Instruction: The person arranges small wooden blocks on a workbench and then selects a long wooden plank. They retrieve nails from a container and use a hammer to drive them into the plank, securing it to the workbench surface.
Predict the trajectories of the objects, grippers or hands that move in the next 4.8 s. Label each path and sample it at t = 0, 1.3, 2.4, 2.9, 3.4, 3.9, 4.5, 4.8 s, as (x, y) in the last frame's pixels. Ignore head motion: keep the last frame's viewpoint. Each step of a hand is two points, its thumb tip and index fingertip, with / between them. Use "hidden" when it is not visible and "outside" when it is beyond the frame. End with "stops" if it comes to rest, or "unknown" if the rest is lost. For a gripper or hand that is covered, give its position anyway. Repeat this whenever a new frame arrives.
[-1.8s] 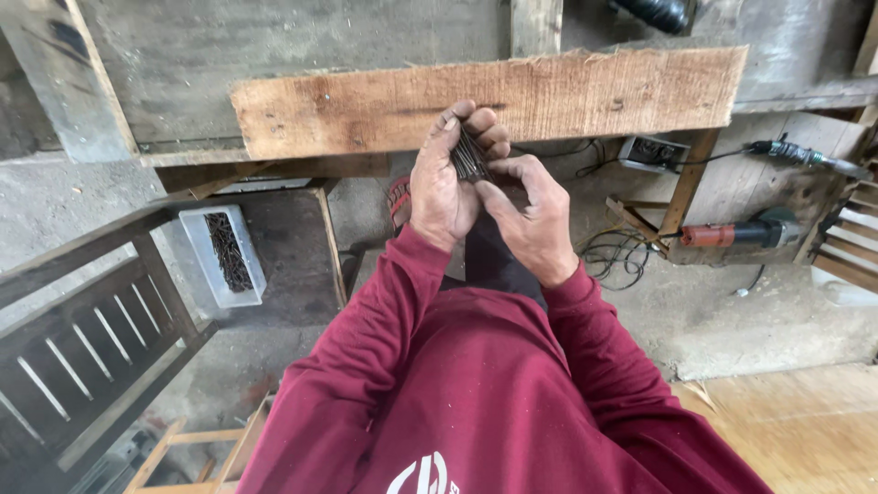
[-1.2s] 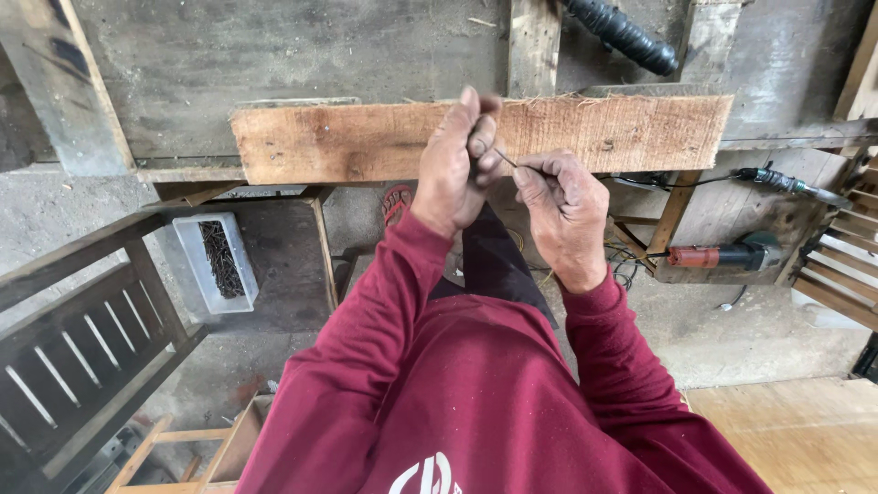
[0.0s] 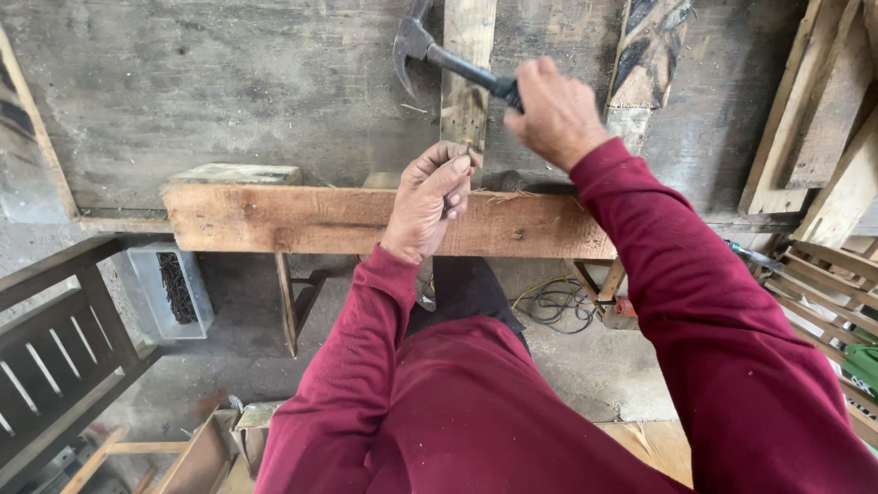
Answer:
claw hammer with black grip: (473, 73) (464, 340) (472, 341) (451, 329) outside outside (489, 433) (445, 337)
bunch of dark nails: hidden (398, 226) hidden (339, 160) (333, 153) (327, 157) (328, 152) (319, 171)
single dark nail: (468, 147) (425, 251) hidden hidden hidden hidden hidden hidden
left hand: (462, 159)/(467, 162) (429, 251)/(431, 242) (369, 155)/(375, 143) (350, 160)/(348, 156) (342, 150)/(341, 143) (335, 147)/(335, 134) (342, 152)/(348, 142) (326, 156)/(323, 141)
right hand: (515, 107)/(532, 91) (436, 383)/(449, 362) (450, 377)/(455, 374) (433, 365)/(437, 362) (475, 490)/(465, 440) outside/(483, 451) (415, 397)/(429, 371) (422, 382)/(426, 370)

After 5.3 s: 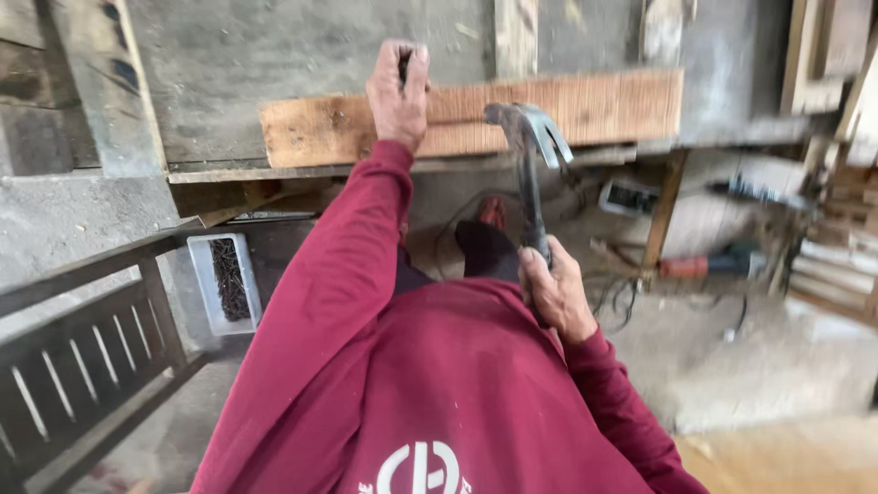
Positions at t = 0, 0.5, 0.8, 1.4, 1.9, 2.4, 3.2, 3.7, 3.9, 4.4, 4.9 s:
claw hammer with black grip: (530, 192) (527, 166) (527, 185) (523, 168) (527, 166) (505, 241) (770, 170) (859, 178) (682, 194) (823, 247) (504, 182)
bunch of dark nails: (405, 65) (415, 92) (422, 98) (417, 87) (411, 71) (406, 55) (380, 53) hidden hidden hidden hidden
single dark nail: hidden (447, 84) (453, 89) (452, 98) (442, 97) (432, 97) (432, 97) (432, 97) (432, 97) hidden hidden
left hand: (422, 40)/(419, 57) (459, 84)/(452, 84) (461, 99)/(456, 90) (455, 105)/(456, 92) (396, 46)/(397, 55) (444, 64)/(430, 70) (395, 37)/(386, 46) (377, 29)/(379, 45) (380, 29)/(386, 46) (380, 37)/(384, 51) (389, 46)/(394, 51)
right hand: (526, 247)/(525, 252) (543, 215)/(548, 222) (528, 229)/(537, 236) (523, 223)/(529, 226) (520, 219)/(526, 228) (528, 266)/(540, 248) (640, 238)/(615, 222) (690, 233)/(658, 178) (541, 196)/(537, 192) (587, 201)/(564, 186) (489, 207)/(495, 217)

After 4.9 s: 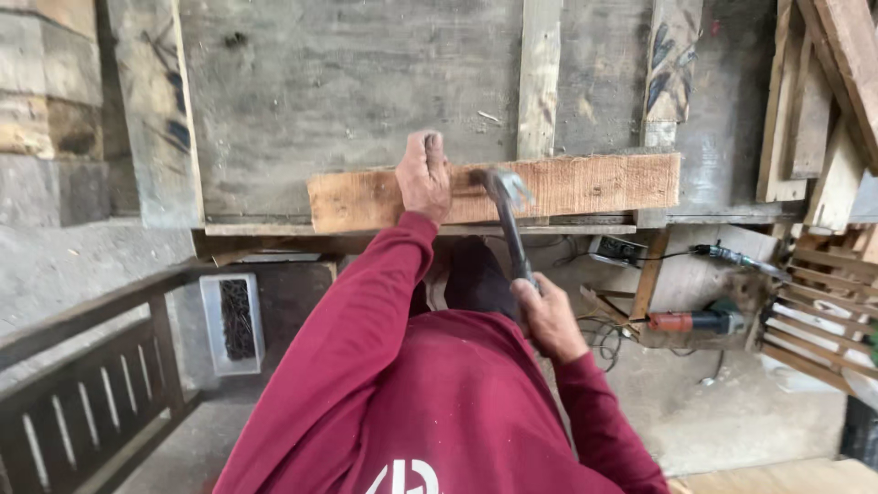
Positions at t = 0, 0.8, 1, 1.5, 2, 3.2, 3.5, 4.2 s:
reddish wooden plank with blocks attached: (494, 191) (486, 165) (447, 118) outside outside outside stops
claw hammer with black grip: (513, 240) (537, 78) stops
gray wooden block: (48, 192) (48, 192) (48, 192) (48, 192) (48, 192) (48, 192) (48, 192) (162, 200)
yellow-stained wooden block: (48, 126) (48, 126) (48, 126) (48, 126) (48, 126) (48, 126) (48, 126) (215, 155)
pale gray wooden block: (48, 58) (48, 58) (48, 58) (48, 58) (48, 58) (48, 58) (48, 58) (252, 122)
left hand: (436, 135)/(437, 137) (436, 176)/(444, 203) (420, 110)/(427, 122) outside outside outside outside (131, 214)/(137, 217)
right hand: (516, 275)/(520, 283) (536, 138)/(541, 135) (533, 102)/(535, 102) outside outside (76, 139)/(10, 109) (26, 181)/outside (248, 145)/(174, 78)

